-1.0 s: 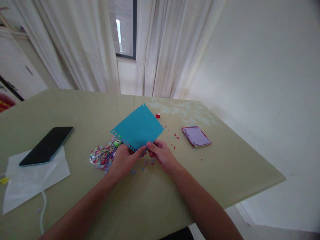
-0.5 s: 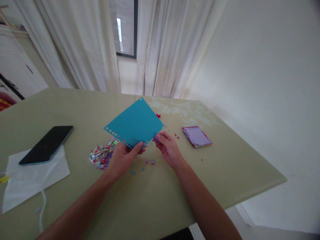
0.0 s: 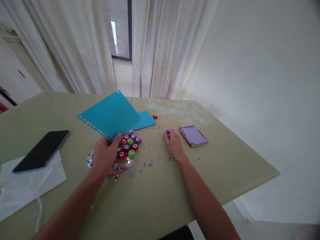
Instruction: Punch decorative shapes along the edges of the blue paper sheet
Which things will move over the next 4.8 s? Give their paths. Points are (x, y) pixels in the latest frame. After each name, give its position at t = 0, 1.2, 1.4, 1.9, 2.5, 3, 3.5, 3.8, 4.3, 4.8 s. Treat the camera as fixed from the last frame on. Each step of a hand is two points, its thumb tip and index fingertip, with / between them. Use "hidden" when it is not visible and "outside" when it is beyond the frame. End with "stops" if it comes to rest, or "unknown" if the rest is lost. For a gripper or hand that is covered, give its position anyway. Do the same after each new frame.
blue paper sheet with punched edges: (110, 116) (125, 122) (128, 123) (125, 125) (126, 125) (129, 127) (127, 125) (130, 126) (137, 127) (138, 128)
red craft punch: (134, 147) (145, 141) (144, 143) (144, 142) (145, 142) (145, 144) stops
left hand: (124, 133)/(123, 141) (135, 140)/(132, 143) (137, 142)/(134, 143) (137, 143)/(137, 146) (138, 143)/(137, 148) (141, 145)/(139, 147) (137, 142)/(138, 152) (138, 144)/(138, 153) (140, 144)/(138, 153) (143, 145)/(141, 150)
right hand: (164, 135)/(164, 131) (144, 144)/(143, 140) (142, 147)/(143, 144) (142, 146)/(143, 144) (141, 148)/(143, 144) (145, 143)/(147, 143) (145, 143)/(146, 142) (144, 145)/(144, 144) (144, 145)/(144, 146) (143, 144)/(144, 149)

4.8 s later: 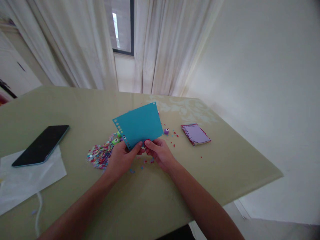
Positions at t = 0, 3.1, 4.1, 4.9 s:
blue paper sheet with punched edges: (139, 125) (93, 191) hidden (128, 136)
red craft punch: (147, 143) (171, 132) stops
green craft punch: (132, 153) (132, 153) (140, 146) (145, 142)
left hand: (144, 143)/(142, 147) (76, 222)/(75, 224) unknown
right hand: (145, 142)/(145, 146) outside/(103, 235) (139, 151)/(134, 142) (136, 148)/(142, 142)

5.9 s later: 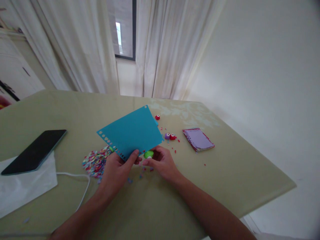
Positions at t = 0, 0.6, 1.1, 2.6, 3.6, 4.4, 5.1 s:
blue paper sheet with punched edges: (131, 133) (132, 133) (132, 136) (129, 134) (112, 125) (117, 127) (126, 130)
green craft punch: (149, 155) (149, 155) (151, 151) (155, 147) (160, 135) stops
left hand: (140, 150)/(140, 156) (139, 151)/(139, 157) (142, 153)/(141, 156) (139, 150)/(138, 155) (126, 143)/(124, 152) (131, 146)/(129, 153) (135, 149)/(134, 157)
right hand: (141, 163)/(144, 154) (140, 165)/(145, 156) (148, 151)/(150, 153) (151, 147)/(155, 145) (141, 150)/(137, 146) (135, 154)/(140, 151) (138, 151)/(147, 153)

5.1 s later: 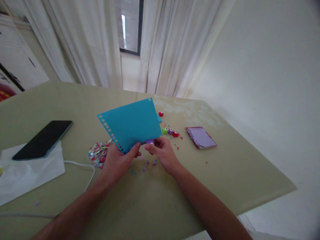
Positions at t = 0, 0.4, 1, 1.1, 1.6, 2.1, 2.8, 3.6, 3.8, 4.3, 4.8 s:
blue paper sheet with punched edges: (131, 124) (133, 126) (133, 126) (133, 126) (130, 124) (115, 119) (115, 113) (120, 119) (122, 119) (127, 121) (128, 121)
purple craft punch: (150, 142) (149, 143) (149, 143) (149, 143) (153, 139) (157, 137) (158, 133) stops
green craft punch: (135, 139) (135, 139) (135, 139) (135, 139) (135, 139) (135, 139) (138, 142) (150, 141) (147, 144) stops
left hand: (140, 143)/(138, 150) (143, 144)/(141, 149) (143, 145)/(142, 149) (143, 145)/(142, 149) (142, 143)/(139, 149) (128, 134)/(129, 140) (126, 129)/(126, 131) (136, 137)/(133, 137) (138, 138)/(134, 137) (141, 141)/(138, 139) (141, 140)/(138, 138)
right hand: (143, 145)/(151, 147) (148, 141)/(150, 146) (147, 140)/(149, 147) (147, 141)/(149, 148) (149, 141)/(152, 140) (155, 139)/(154, 133) (139, 147)/(135, 139) (147, 140)/(148, 136) (141, 148)/(145, 142) (139, 150)/(144, 143) (139, 151)/(143, 140)

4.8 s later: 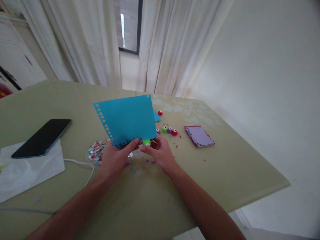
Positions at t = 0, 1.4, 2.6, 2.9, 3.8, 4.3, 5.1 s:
blue paper sheet with punched edges: (127, 119) (134, 123) (127, 120) (118, 116) (120, 113) (122, 121) (123, 125)
green craft punch: (146, 142) (147, 142) (153, 140) (166, 135) stops
red craft punch: (125, 150) (125, 150) (125, 150) (125, 150) (141, 149) (145, 141) (147, 140)
left hand: (141, 138)/(137, 136) (145, 140)/(142, 141) (140, 138)/(136, 140) (129, 131)/(129, 134) (130, 131)/(127, 131) (135, 135)/(133, 136) (140, 138)/(136, 136)
right hand: (138, 149)/(142, 139) (145, 141)/(146, 144) (149, 142)/(152, 138) (162, 134)/(162, 132) (136, 153)/(139, 147) (142, 143)/(143, 139) (141, 144)/(146, 141)

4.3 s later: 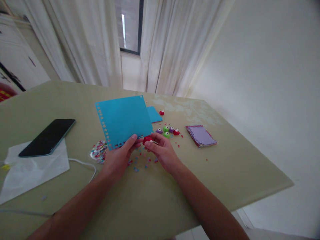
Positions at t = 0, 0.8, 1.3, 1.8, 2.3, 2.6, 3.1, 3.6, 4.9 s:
blue paper sheet with punched edges: (125, 121) (126, 125) (126, 127) (128, 124) (131, 125) (131, 125) (127, 124) (122, 109) (120, 120)
red craft punch: (147, 141) (150, 139) (150, 140) (150, 139) (150, 141) (150, 141) (156, 136) (172, 135) (171, 137)
left hand: (138, 134)/(136, 135) (142, 137)/(139, 136) (142, 138)/(138, 136) (144, 138)/(139, 133) (145, 139)/(141, 136) (145, 140)/(141, 137) (143, 138)/(138, 137) (130, 129)/(127, 133) (138, 135)/(139, 141)
right hand: (145, 143)/(146, 139) (144, 144)/(149, 140) (143, 145)/(148, 140) (146, 142)/(148, 137) (148, 139)/(149, 142) (147, 140)/(150, 143) (152, 138)/(153, 136) (168, 137)/(167, 133) (143, 145)/(149, 138)

